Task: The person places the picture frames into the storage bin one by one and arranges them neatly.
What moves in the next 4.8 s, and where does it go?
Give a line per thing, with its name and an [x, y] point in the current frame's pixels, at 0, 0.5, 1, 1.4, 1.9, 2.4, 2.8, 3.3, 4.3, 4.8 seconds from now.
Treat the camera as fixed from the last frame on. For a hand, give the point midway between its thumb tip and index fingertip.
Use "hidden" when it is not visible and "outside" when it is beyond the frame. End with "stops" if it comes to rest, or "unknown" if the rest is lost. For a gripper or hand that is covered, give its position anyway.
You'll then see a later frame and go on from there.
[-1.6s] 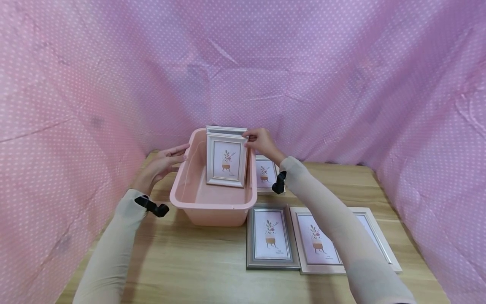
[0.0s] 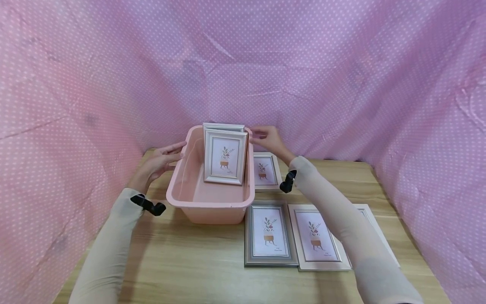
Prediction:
right hand: [249, 134] [260, 139] [272, 147] [277, 151] [278, 155] [275, 157] [272, 157] [272, 158] [273, 155] [278, 154]

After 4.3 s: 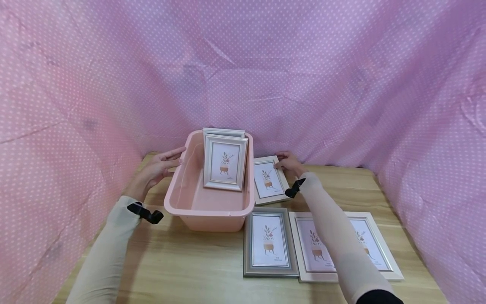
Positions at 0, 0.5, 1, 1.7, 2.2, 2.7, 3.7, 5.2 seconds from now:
light wood picture frame: [268, 180] [271, 180] [273, 179] [273, 178] [276, 177] [283, 177] [288, 164] [283, 140]
right hand: [274, 161] [279, 159] [283, 155] [286, 154] [290, 154] [297, 150] [307, 137] [306, 111]

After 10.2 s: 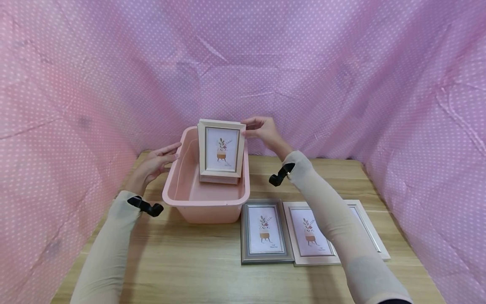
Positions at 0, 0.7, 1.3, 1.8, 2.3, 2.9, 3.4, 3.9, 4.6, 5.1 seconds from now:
light wood picture frame: [222, 149] [221, 154] [221, 158] [219, 161] [219, 164] stops
right hand: [239, 128] [237, 134] [237, 138] [234, 141] [233, 144] [233, 146] [234, 146] stops

